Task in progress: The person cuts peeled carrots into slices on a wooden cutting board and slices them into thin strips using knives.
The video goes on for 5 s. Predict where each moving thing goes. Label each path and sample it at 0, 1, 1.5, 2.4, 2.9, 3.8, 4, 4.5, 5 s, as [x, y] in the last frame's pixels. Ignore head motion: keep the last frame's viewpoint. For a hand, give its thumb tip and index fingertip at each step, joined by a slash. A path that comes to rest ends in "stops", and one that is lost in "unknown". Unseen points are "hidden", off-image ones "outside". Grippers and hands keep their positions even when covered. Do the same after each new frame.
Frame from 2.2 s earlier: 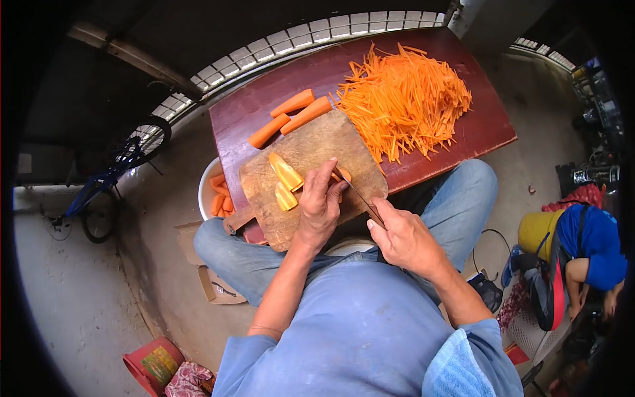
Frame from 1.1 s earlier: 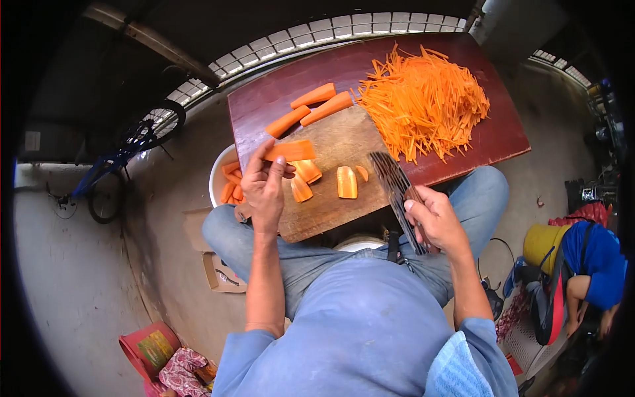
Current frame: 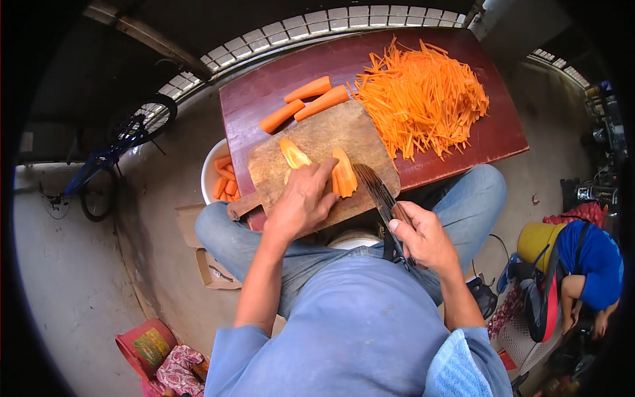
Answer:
cleaver with patterned blade: [378, 194] [379, 196] [371, 194] [367, 185] [355, 166] [350, 164] [358, 174] [344, 157] [350, 168]
stack of carrot slices: [344, 179] [346, 172] [347, 167] [341, 162] [339, 159] [337, 158] stops
left hand: [331, 193]/[334, 158] [350, 193]/[344, 175] [351, 194]/[354, 176] [356, 190]/[353, 170] [357, 190]/[354, 170] [355, 190]/[351, 172] [353, 190]/[351, 172] [354, 190]/[350, 173] [352, 190]/[348, 176]
right hand: [391, 223]/[390, 222] [392, 227]/[392, 214] [379, 224]/[382, 215] [373, 208]/[377, 200] [370, 196]/[374, 190] [364, 191]/[368, 184] [368, 199]/[372, 194] [357, 184]/[361, 178] [361, 195]/[366, 187]

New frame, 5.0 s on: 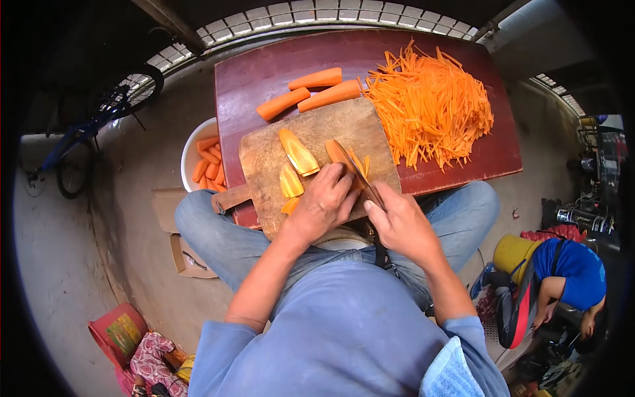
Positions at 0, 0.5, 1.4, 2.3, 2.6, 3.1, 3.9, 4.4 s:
right hand: [367, 202]/[372, 194] [379, 215]/[382, 207] [366, 197]/[370, 188] [366, 205]/[371, 195] [362, 202]/[365, 190] [365, 206]/[369, 194] [367, 210]/[371, 197] [382, 218]/[383, 208]

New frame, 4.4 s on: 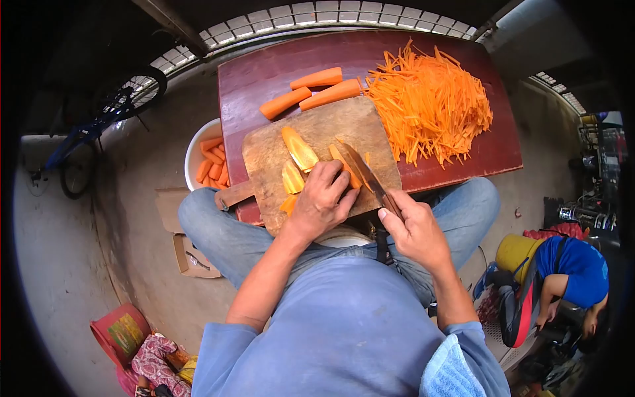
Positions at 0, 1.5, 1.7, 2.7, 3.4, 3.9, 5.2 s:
cleaver with patterned blade: [364, 174] [348, 164] [355, 172] [350, 168] [346, 167] [354, 174] [365, 188]
right hand: [382, 212]/[383, 203] [363, 195]/[365, 185] [368, 204]/[371, 194] [365, 200]/[368, 191] [360, 195]/[366, 187] [366, 205]/[371, 198] [385, 218]/[391, 213]

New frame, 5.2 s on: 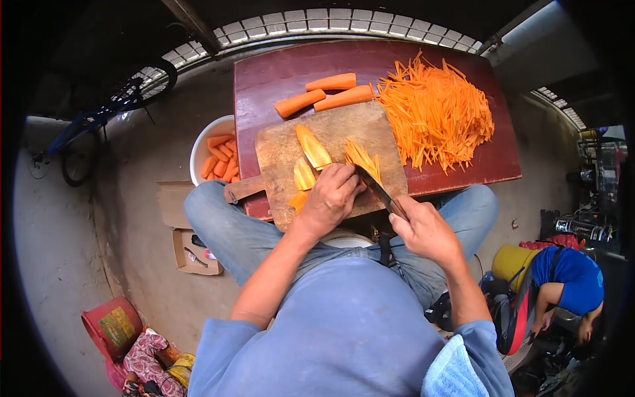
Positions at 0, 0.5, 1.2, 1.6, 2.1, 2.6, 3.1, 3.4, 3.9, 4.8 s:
cleaver with patterned blade: [375, 188] [367, 179] [364, 173] [364, 173] [362, 170] [364, 175] [375, 172] [361, 181] [380, 197] [381, 197]
left hand: [360, 189]/[357, 180] [360, 189]/[360, 177] [359, 187]/[361, 177] [350, 191]/[357, 179] [349, 191]/[356, 180] [350, 191]/[357, 180] [353, 185]/[356, 179] [343, 170]/[340, 160] [360, 170]/[360, 152] [365, 160]/[372, 149]
right hand: [393, 217]/[399, 212] [383, 208]/[387, 203] [379, 201]/[386, 199] [378, 204]/[385, 203] [377, 202]/[382, 200] [379, 205]/[384, 202] [385, 196]/[389, 198] [383, 210]/[385, 192] [391, 218]/[389, 210] [390, 219]/[386, 208]

